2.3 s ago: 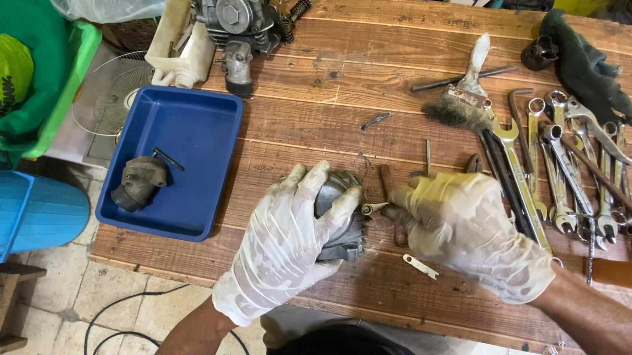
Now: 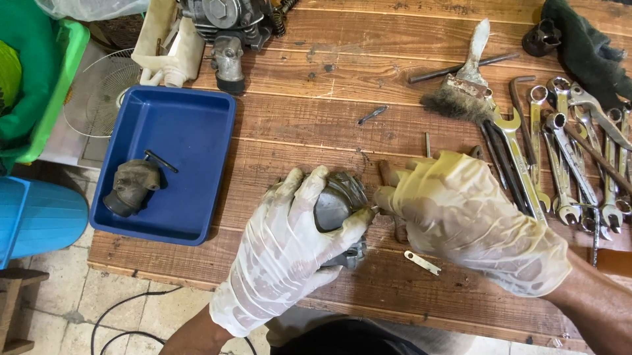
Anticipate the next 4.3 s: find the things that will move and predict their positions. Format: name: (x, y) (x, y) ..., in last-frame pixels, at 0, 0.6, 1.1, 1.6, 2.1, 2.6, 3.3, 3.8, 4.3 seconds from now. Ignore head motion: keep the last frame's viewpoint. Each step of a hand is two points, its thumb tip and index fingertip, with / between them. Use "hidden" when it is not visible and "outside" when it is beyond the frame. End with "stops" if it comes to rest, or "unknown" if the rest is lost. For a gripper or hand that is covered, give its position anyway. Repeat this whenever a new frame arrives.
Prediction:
grey metal cylinder head with round cover: (331, 217) (332, 213) (332, 214) (334, 227) (336, 234) (336, 235) (340, 235) (327, 233) (320, 231)
small silver ring spanner: (376, 209) (378, 208) (378, 209) (407, 226) (405, 278) (406, 279) (383, 312) (376, 292) (389, 259)
left hand: (336, 270)/(366, 212) (336, 266)/(365, 210) (336, 267)/(366, 210) (342, 279)/(339, 192) (339, 283)/(341, 209) (344, 280)/(340, 211) (357, 267)/(341, 207) (329, 253)/(346, 192) (323, 237)/(333, 175)
right hand: (412, 222)/(373, 190) (413, 218)/(382, 199) (409, 229)/(388, 207) (399, 241)/(397, 215) (367, 248)/(376, 235) (369, 249)/(376, 236) (347, 289)/(369, 247) (347, 271)/(371, 238) (348, 247)/(368, 220)

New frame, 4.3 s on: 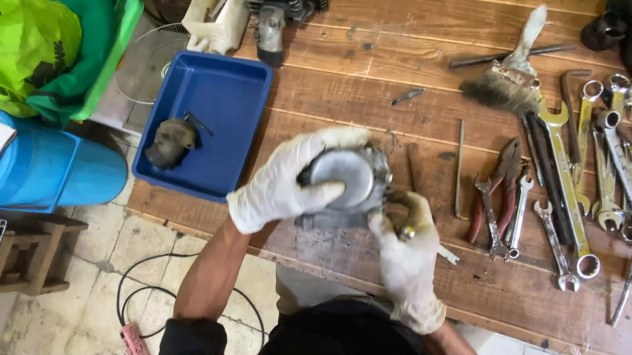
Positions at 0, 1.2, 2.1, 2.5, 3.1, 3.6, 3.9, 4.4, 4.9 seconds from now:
grey metal cylinder head with round cover: (343, 185) (328, 153) (295, 174) (303, 171) (326, 167) (335, 154) (333, 149) (332, 147) (326, 148)
small silver ring spanner: (407, 231) (377, 173) (380, 154) (396, 158) (389, 184) (385, 182) (386, 179) (379, 173) (396, 194)
left hand: (345, 189)/(361, 133) (328, 102)/(333, 103) (299, 203)/(259, 151) (297, 220)/(263, 132) (354, 214)/(294, 138) (382, 185)/(351, 140) (373, 184)/(364, 166) (371, 184)/(366, 171) (363, 185)/(363, 161)
right hand: (367, 212)/(390, 193) (334, 170)/(368, 158) (387, 150)/(359, 107) (378, 168)/(389, 140) (404, 200)/(398, 179) (423, 188)/(394, 170) (439, 182)/(393, 163) (409, 158)/(388, 161) (398, 217)/(398, 200)

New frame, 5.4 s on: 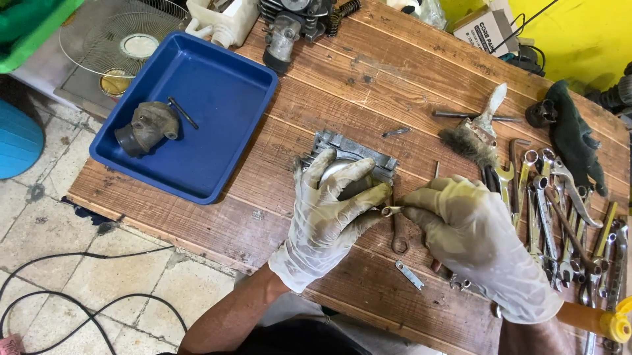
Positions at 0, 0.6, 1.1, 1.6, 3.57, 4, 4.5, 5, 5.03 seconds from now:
small silver ring spanner: (394, 210) (391, 209) (408, 214) (392, 203) (393, 217) (400, 207) (389, 204) (428, 214) (423, 216)
right hand: (418, 211)/(399, 196) (400, 215)/(406, 218) (425, 224)/(413, 210) (411, 198)/(392, 191) (393, 238)/(381, 234) (413, 206)/(398, 196) (415, 196)/(407, 191) (440, 229)/(426, 215) (437, 222)/(424, 209)

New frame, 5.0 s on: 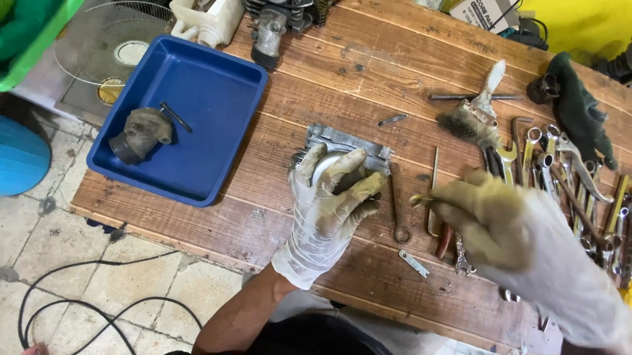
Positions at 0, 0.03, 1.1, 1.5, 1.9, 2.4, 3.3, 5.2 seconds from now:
small silver ring spanner: (423, 200) (417, 202) (388, 199) (391, 197) (381, 193) (386, 202) (381, 193) (382, 195)
left hand: (375, 203)/(382, 183) (378, 204)/(380, 182) (381, 199)/(378, 173) (383, 204)/(380, 178) (380, 199)/(379, 180) (382, 200)/(383, 175) (378, 199)/(379, 175) (380, 196)/(372, 164)
right hand: (435, 214)/(421, 201) (432, 207)/(419, 196) (416, 224)/(392, 201) (412, 183)/(410, 193) (408, 161)/(402, 176) (398, 226)/(387, 214) (402, 155)/(398, 168) (404, 201)/(409, 209)

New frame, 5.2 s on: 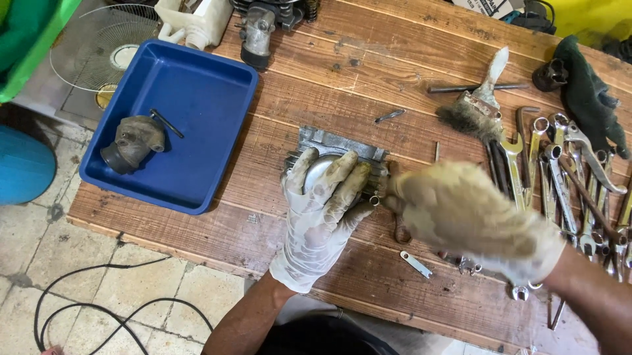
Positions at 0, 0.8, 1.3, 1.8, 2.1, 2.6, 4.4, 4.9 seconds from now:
small silver ring spanner: (377, 199) (389, 202) (375, 199) (395, 203) (387, 203) (375, 198) (383, 207) (385, 199)
right hand: (400, 205)/(405, 213) (408, 204)/(398, 204) (407, 168)/(409, 179) (406, 226)/(389, 225) (404, 203)/(393, 197) (401, 179)/(404, 187) (417, 208)/(423, 208) (402, 199)/(406, 206)

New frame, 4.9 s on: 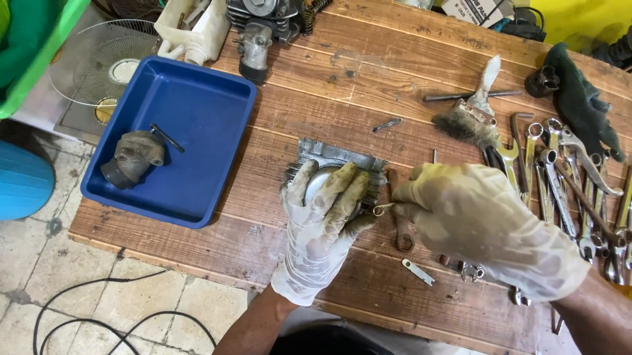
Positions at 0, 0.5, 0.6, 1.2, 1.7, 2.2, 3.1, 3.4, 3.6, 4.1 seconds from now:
small silver ring spanner: (385, 207) (375, 208) (375, 207) (408, 212) (380, 207) (383, 210) (378, 207) (379, 210) (374, 208) (380, 219)
right hand: (402, 206)/(406, 213) (400, 196)/(396, 169) (401, 187)/(400, 183) (419, 229)/(397, 216) (392, 198)/(405, 197) (403, 215)/(399, 218) (407, 194)/(400, 188) (409, 185)/(409, 194) (395, 194)/(399, 178) (411, 253)/(416, 250)

